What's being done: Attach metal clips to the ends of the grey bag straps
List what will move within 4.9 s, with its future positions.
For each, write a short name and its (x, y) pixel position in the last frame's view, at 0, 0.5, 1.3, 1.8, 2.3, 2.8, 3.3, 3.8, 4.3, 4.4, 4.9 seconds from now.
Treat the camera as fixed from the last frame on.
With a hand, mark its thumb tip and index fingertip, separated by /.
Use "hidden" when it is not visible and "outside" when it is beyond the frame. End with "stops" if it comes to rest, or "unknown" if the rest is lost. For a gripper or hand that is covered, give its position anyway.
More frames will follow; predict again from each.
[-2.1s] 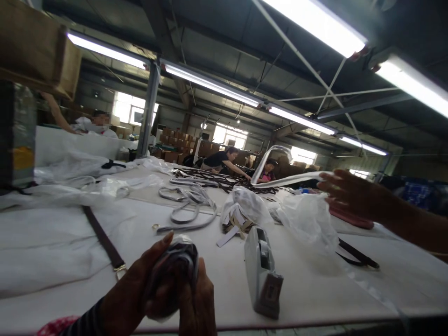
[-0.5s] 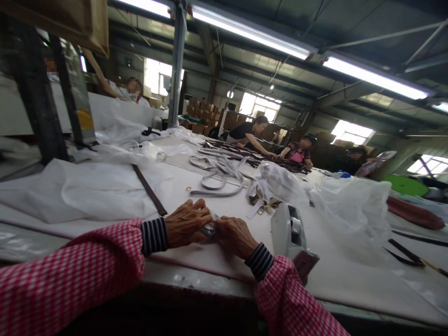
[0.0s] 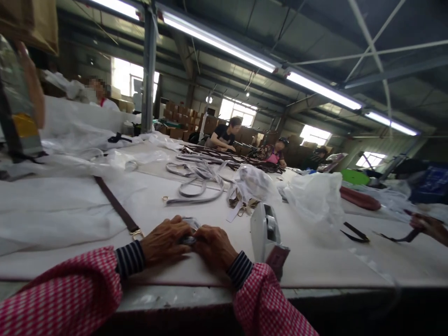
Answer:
coiled grey bag strap: (190, 231) (197, 219) (176, 206) (175, 206) (180, 205) (183, 205) (181, 207) (182, 210) (192, 230) (193, 233) (185, 233)
white paper strip: (234, 213) (232, 215) hidden hidden (218, 221) (195, 215) (182, 218) (191, 221) (189, 223) (192, 228) (191, 228)
left hand: (191, 246)/(189, 242) (194, 222)/(188, 225) (177, 197)/(180, 207) (177, 198)/(179, 207) (178, 199)/(182, 205) (179, 198)/(185, 203) (178, 200)/(182, 207) (179, 202)/(180, 210) (191, 233)/(184, 237) (191, 240)/(184, 242) (191, 238)/(184, 231)
right hand: (194, 247)/(193, 240) (235, 216)/(226, 213) (234, 215)/(234, 214) unknown

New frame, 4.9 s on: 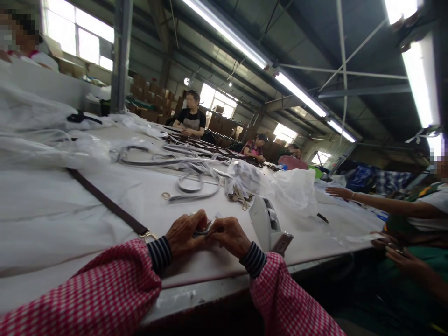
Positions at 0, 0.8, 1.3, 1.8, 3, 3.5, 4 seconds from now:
white paper strip: (208, 226) (202, 219) (202, 218) (203, 223) hidden hidden hidden
left hand: (212, 236)/(202, 229) (205, 237)/(201, 236) (204, 237)/(200, 232) (201, 226)/(196, 227) unknown
right hand: (208, 237)/(206, 237) (204, 236)/(208, 235) (208, 231)/(206, 232) (208, 230)/(202, 227) (292, 230)/(291, 236) (292, 228)/(295, 232) (289, 241)/(294, 249)

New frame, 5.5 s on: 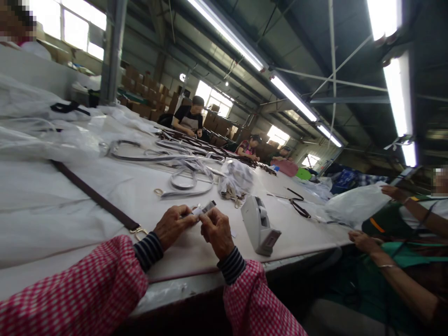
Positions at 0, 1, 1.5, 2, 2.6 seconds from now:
coiled grey bag strap: (200, 212) (196, 229) hidden hidden hidden
grey bag strap with metal clip: (186, 188) (186, 188) (186, 188) (187, 192) (189, 198)
right hand: (200, 213)/(205, 223) (203, 219)/(200, 210) unknown

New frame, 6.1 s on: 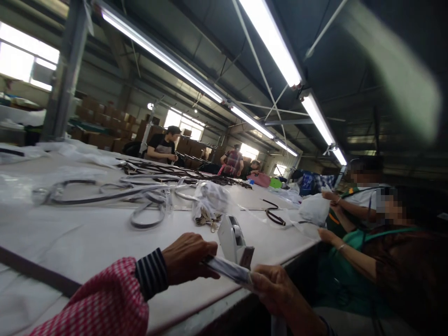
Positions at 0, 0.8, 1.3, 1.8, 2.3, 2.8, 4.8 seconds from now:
grey bag strap with metal clip: (230, 271) (237, 248) (241, 242) (251, 245) (251, 241) (248, 239) (312, 320)
left hand: (217, 276)/(208, 263) (199, 248)/(189, 254) (200, 246)/(197, 250) (210, 257)/(209, 254) (206, 259)/(206, 263) (205, 231)/(199, 238) unknown
right hand: (251, 272)/(255, 292) (271, 240)/(279, 255) (279, 239)/(272, 235) (291, 239)/(288, 231) (294, 226)/(293, 222) (286, 251)/(285, 253) (367, 277)/(370, 272)

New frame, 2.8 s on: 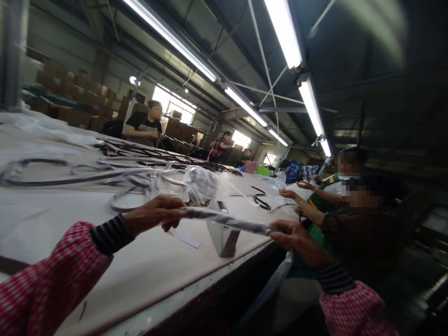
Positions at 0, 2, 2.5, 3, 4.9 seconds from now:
grey bag strap with metal clip: (234, 223) (288, 291) (242, 285) (227, 294) (240, 247)
right hand: (271, 234)/(269, 236) (340, 255)/(343, 250) (325, 334)/outside (227, 316)/(226, 317) (278, 231)/(289, 243)

